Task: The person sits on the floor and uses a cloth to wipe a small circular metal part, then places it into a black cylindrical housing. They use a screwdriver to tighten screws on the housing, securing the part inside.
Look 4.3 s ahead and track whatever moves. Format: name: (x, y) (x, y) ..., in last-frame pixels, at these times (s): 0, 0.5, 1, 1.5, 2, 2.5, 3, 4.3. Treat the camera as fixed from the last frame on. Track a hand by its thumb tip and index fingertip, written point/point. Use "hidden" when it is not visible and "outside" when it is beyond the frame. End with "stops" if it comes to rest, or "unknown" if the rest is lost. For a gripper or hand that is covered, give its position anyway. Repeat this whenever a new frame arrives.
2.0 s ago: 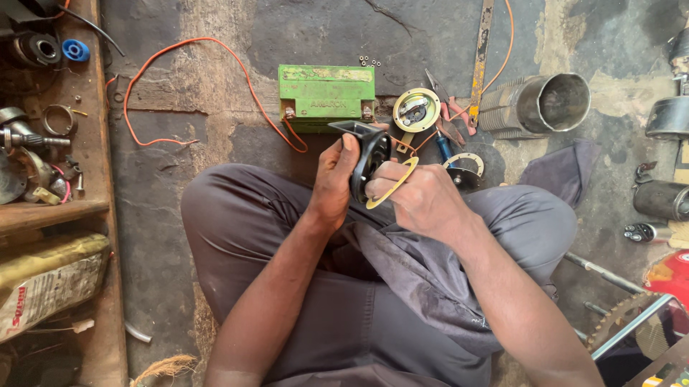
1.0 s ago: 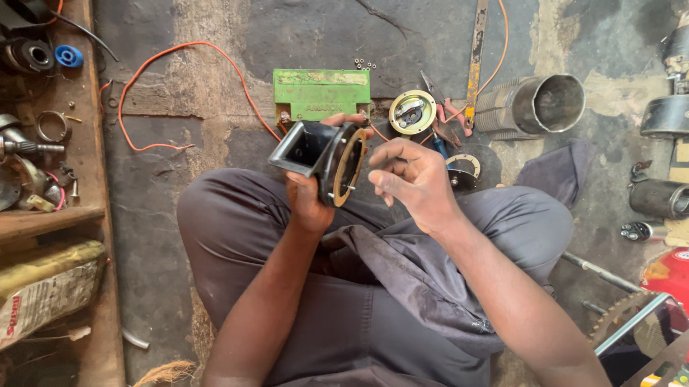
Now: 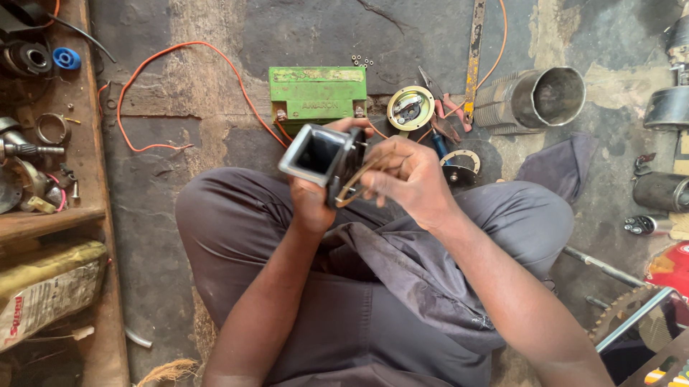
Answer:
black plastic horn housing: (325, 160) (328, 151) (334, 154) (347, 151) (353, 153) (347, 156) (357, 165) (354, 164)
yellow-brown gasket ring: (357, 181) (373, 163) (360, 172) (381, 177) (398, 193) (422, 131) stops
left hand: (303, 153)/(350, 119) (301, 158)/(345, 113) (285, 150)/(344, 107) (313, 144)/(370, 119) (318, 144)/(369, 118) (293, 129)/(362, 112) (304, 136)/(375, 128) (299, 140)/(365, 128)
right hand: (369, 178)/(368, 162) (406, 171)/(396, 167) (372, 185)/(374, 173) (395, 186)/(368, 160) (399, 182)/(378, 180) (421, 175)/(415, 117) (396, 165)/(382, 161) (396, 156)/(383, 147)

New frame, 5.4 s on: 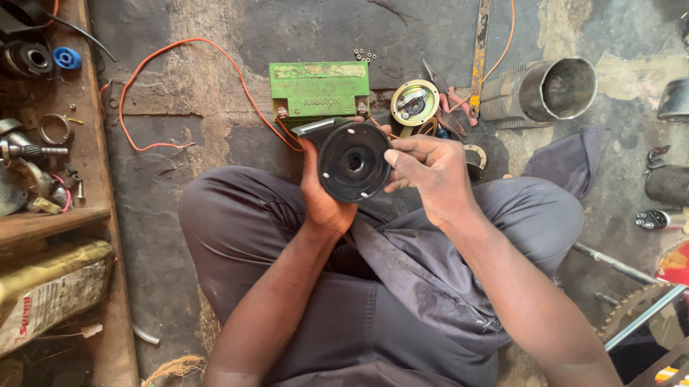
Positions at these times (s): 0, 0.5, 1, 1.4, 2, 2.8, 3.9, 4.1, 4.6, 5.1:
black plastic horn housing: (353, 161) (350, 161) (361, 165) (385, 179) (389, 179) (387, 178) (385, 180) (383, 178) (374, 173) (369, 173)
left hand: (298, 139)/(360, 120) (300, 140)/(363, 129) (313, 139)/(365, 132) (346, 142)/(390, 148) (351, 142)/(397, 144) (348, 144)/(392, 146) (350, 150)/(387, 150) (342, 147)/(382, 146) (331, 142)/(369, 137) (331, 145)/(359, 138)
right hand: (393, 155)/(386, 146) (386, 157)/(383, 149) (406, 143)/(407, 121) (396, 153)/(389, 134) (378, 176)/(388, 116) (368, 179)/(379, 126) (362, 183)/(372, 144) (365, 184)/(373, 129) (369, 208)/(374, 119) (363, 211)/(374, 124)

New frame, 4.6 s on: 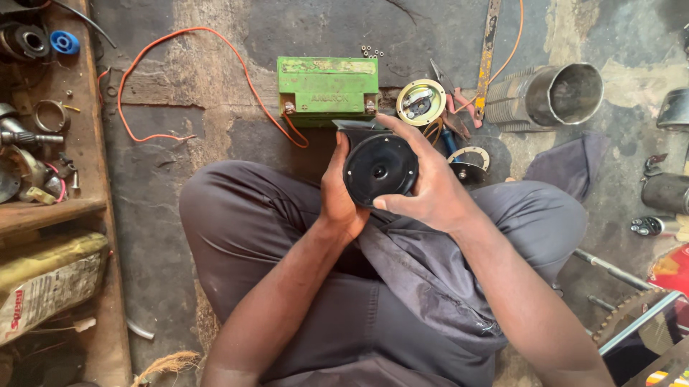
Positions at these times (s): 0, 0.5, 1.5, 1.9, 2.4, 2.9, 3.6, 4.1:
black plastic horn housing: (380, 170) (374, 171) (409, 127) (407, 129) (389, 130) (357, 143) (362, 142) (367, 146)
blue-handled screwdriver: (448, 137) (448, 137) (448, 137) (448, 137) (448, 137) (448, 137) (448, 140) (476, 111)
left hand: (337, 137)/(375, 134) (336, 141)/(365, 135) (385, 153)/(381, 116) (383, 154)/(380, 114) (385, 144)/(363, 98) (345, 145)/(342, 114) (359, 139)/(344, 111) (378, 152)/(348, 107)
right hand: (375, 206)/(383, 116) (369, 208)/(382, 120) (421, 132)/(435, 93) (418, 134)/(432, 96) (391, 146)/(398, 115) (478, 67)/(464, 58) (444, 111)/(458, 105) (486, 91)/(487, 88)

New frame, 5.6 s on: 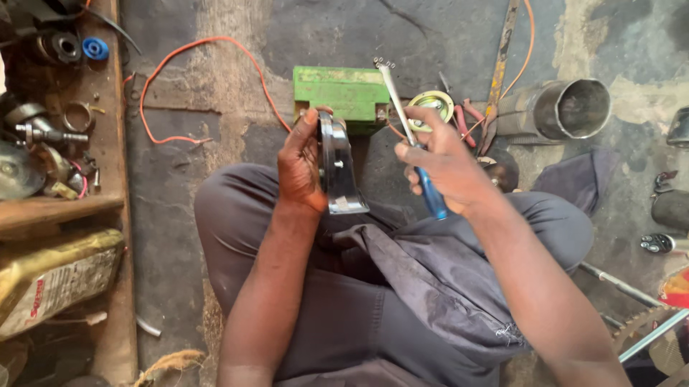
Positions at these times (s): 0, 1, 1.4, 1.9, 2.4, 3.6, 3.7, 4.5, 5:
black plastic horn housing: (338, 164) (336, 170) (344, 177) (345, 178) (350, 177) (369, 187) (368, 186) (371, 185) (375, 187)
blue-handled screwdriver: (415, 148) (407, 145) (423, 153) (429, 145) (431, 143) (434, 160) stops
left hand: (308, 113)/(324, 111) (311, 115)/(334, 109) (330, 124)/(349, 119) (333, 126)/(353, 121) (338, 127)/(356, 121) (370, 142)/(384, 140) (369, 140)/(383, 137) (373, 141)/(388, 138) (379, 144)/(393, 140)
right hand: (398, 154)/(397, 121) (430, 169)/(406, 136) (454, 164)/(428, 142) (454, 161)/(453, 124) (455, 165)/(452, 133) (428, 164)/(426, 168) (425, 165)/(431, 163) (428, 160)/(425, 157) (427, 160)/(431, 159)

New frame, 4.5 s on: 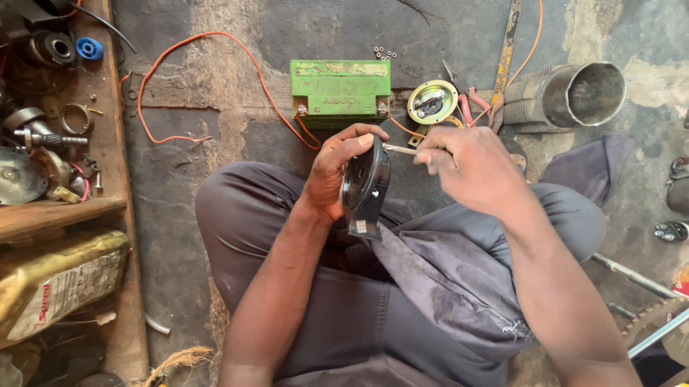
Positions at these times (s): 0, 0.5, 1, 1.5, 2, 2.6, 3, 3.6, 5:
black plastic horn housing: (366, 185) (371, 187) (378, 189) (380, 189) (381, 188) (382, 190) (369, 184) (335, 164) (344, 182)
blue-handled screwdriver: (431, 155) (433, 156) (460, 155) (455, 166) (454, 163) (452, 164) (470, 169) (444, 118) (431, 155)
left hand: (367, 139)/(383, 135) (374, 142)/(388, 137) (383, 152)/(394, 137) (383, 149)/(386, 122) (381, 149)/(382, 122) (385, 153)/(393, 150) (361, 137)/(376, 136) (311, 112)/(333, 109) (340, 131)/(357, 130)
right hand: (425, 157)/(422, 153) (425, 157)/(429, 156) (414, 148)/(406, 146) (411, 162)/(409, 153) (409, 159)/(405, 154) (405, 159)/(401, 155) (435, 131)/(432, 129) (433, 129)/(425, 92) (431, 154)/(425, 167)

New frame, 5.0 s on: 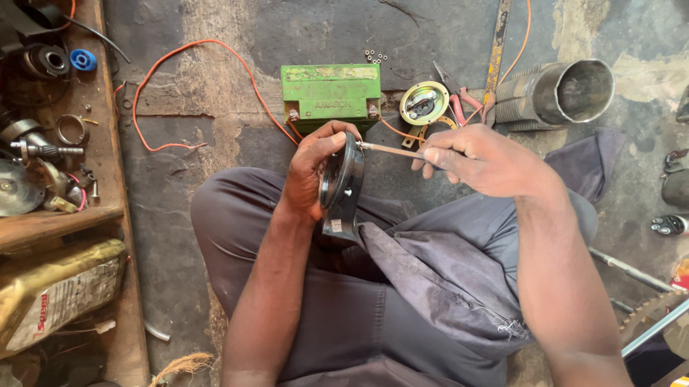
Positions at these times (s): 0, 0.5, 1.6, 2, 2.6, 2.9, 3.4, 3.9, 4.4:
black plastic horn housing: (342, 185) (355, 187) (361, 198) (361, 197) (364, 196) (365, 197) (374, 195) stops
blue-handled screwdriver: (428, 157) (431, 164) (431, 172) (426, 169) (426, 167) (460, 185) (447, 173) (447, 184) (442, 182)
left hand: (338, 135)/(354, 134) (354, 140)/(367, 142) (361, 151)/(374, 152) (358, 151)/(371, 150) (361, 152)/(372, 151) (365, 154)/(374, 152) (372, 158)/(373, 147) (369, 155)/(370, 143) (369, 155)/(368, 141)
right hand: (429, 156)/(423, 169) (424, 172)/(429, 168) (425, 172)/(422, 178) (419, 172)/(423, 175) (420, 166)/(420, 175) (417, 160)/(431, 151) (402, 166)/(395, 164) (402, 168)/(397, 152) (396, 167)/(393, 163)

